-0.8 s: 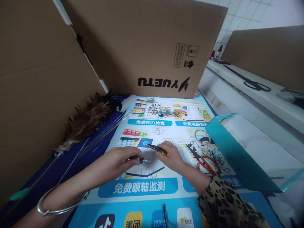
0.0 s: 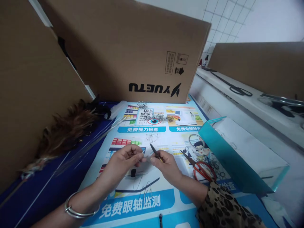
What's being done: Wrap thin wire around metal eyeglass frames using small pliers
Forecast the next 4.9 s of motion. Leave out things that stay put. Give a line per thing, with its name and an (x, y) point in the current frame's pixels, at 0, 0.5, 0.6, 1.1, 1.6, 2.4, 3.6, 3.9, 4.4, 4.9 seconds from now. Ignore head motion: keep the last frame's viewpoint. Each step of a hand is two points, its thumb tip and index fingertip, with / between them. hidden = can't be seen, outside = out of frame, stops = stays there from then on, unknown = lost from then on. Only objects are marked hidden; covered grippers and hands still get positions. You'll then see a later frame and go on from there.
small pliers with yellow-black handles: (156, 153) (156, 152) (156, 153) (154, 157) (153, 158) (169, 140) (165, 144) (165, 146) (165, 147) (162, 148)
round silver wire frame: (152, 136) (152, 136) (152, 136) (152, 136) (152, 136) (153, 137) (149, 150) (150, 153) (151, 157) (149, 158)
short piece of thin wire: (147, 156) (143, 152) (143, 153) (143, 157) (142, 158) (162, 135) (156, 139) (156, 140) (155, 142) (151, 145)
left hand: (144, 153)/(142, 152) (136, 153)/(140, 153) (136, 154)/(141, 152) (135, 159)/(143, 152) (133, 160)/(144, 154) (151, 130)/(150, 131) (145, 148)/(145, 142) (146, 149)/(147, 145) (147, 152)/(148, 151) (147, 153)/(147, 153)
right hand: (153, 158)/(152, 159) (157, 156)/(157, 151) (155, 157)/(156, 153) (155, 161)/(157, 157) (155, 162)/(157, 158) (167, 142)/(170, 149) (163, 147)/(165, 152) (163, 148)/(164, 151) (163, 149)/(163, 153) (160, 152)/(162, 154)

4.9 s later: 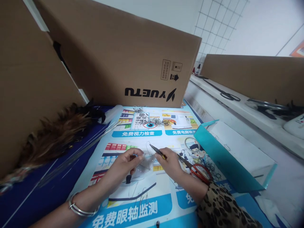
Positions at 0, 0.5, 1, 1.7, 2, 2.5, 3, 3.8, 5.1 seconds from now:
short piece of thin wire: (148, 148) (147, 152) (147, 153) (148, 149) (148, 149) (147, 150) (145, 153) stops
left hand: (144, 156)/(143, 156) (145, 157)/(144, 158) (145, 158)/(142, 161) (142, 155)/(139, 158) (142, 156)/(139, 159) (144, 158)/(141, 161) (144, 160)/(141, 164) (136, 159)/(136, 161) (142, 158)/(139, 160)
right hand: (157, 155)/(158, 157) (156, 156)/(158, 158) (156, 156)/(157, 157) (164, 152)/(170, 152) (166, 145)/(166, 146) (164, 144)/(164, 145) (162, 147)/(161, 148) (161, 150)/(162, 145) (160, 152)/(161, 148)

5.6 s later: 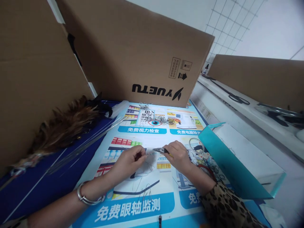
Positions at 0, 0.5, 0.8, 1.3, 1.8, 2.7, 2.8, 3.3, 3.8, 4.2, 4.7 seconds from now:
small pliers with yellow-black handles: (163, 150) (162, 151) (162, 151) (162, 152) (163, 150) (160, 155) stops
left hand: (145, 156)/(143, 159) (146, 157)/(144, 159) (147, 157)/(150, 154) (146, 157)/(151, 157) (147, 156)/(150, 158) (148, 158)/(148, 163) (147, 157)/(147, 163) (144, 157)/(148, 157) (143, 157)/(147, 157) (144, 157)/(147, 157) (145, 155)/(148, 155)
right hand: (164, 153)/(164, 148) (163, 153)/(164, 149) (163, 153)/(164, 149) (162, 154)/(163, 150) (163, 153)/(163, 148) (160, 158)/(160, 154) (160, 158)/(160, 154) (159, 159)/(160, 155) stops

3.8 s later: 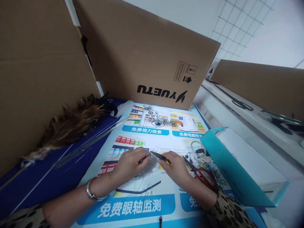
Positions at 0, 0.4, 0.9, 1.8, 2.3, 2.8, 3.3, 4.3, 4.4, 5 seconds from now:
left hand: (146, 157)/(150, 157) (147, 157)/(150, 158) (148, 155)/(152, 155) (148, 155)/(152, 154) (149, 155)/(152, 156) (150, 155)/(151, 160) (150, 156)/(150, 161) (146, 158)/(146, 162) (147, 158)/(145, 162) (151, 155)/(152, 158)

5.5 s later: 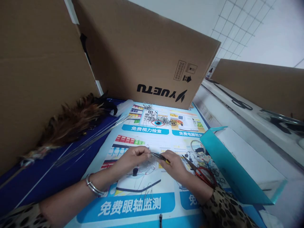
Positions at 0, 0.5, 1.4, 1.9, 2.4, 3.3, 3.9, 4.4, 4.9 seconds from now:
small pliers with yellow-black handles: (161, 156) (163, 154) (163, 152) (164, 152) (162, 155) (160, 155) (160, 157) (160, 161) (158, 162)
round silver wire frame: (149, 163) (148, 161) (149, 160) (150, 159) (150, 160) (149, 164) (149, 164) (145, 170) (142, 175)
short piece of thin wire: (152, 151) (151, 149) (152, 146) (153, 144) (153, 147) (152, 152) (153, 153) (151, 159) (149, 162)
left hand: (151, 154)/(149, 159) (146, 152)/(146, 157) (147, 153)/(148, 156) (149, 152)/(150, 154) (148, 153)/(149, 156) (150, 153)/(151, 159) (150, 155)/(151, 160) (151, 162)/(146, 165) (149, 166)/(146, 168)
right hand: (160, 160)/(160, 160) (162, 157)/(162, 154) (163, 156)/(164, 153) (164, 155)/(165, 153) (163, 158)/(163, 154) (161, 158)/(164, 158) (161, 160)/(164, 160) (161, 164)/(162, 162) (160, 166)/(162, 164)

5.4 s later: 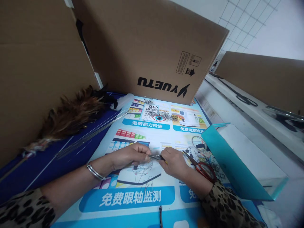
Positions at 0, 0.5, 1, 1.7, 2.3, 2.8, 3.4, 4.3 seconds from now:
round silver wire frame: (143, 168) (149, 158) (150, 157) (150, 159) (150, 160) (151, 161) (151, 160) (151, 158)
short piece of thin wire: (150, 155) (154, 147) (154, 146) (151, 149) (151, 150) (152, 151) (151, 150) (153, 146)
left hand: (150, 159)/(147, 161) (153, 152)/(152, 155) (150, 151)/(150, 156) (147, 151)/(148, 156) (146, 152)/(146, 156) (147, 152)/(148, 157) (146, 154)/(147, 157) (151, 150)/(150, 155)

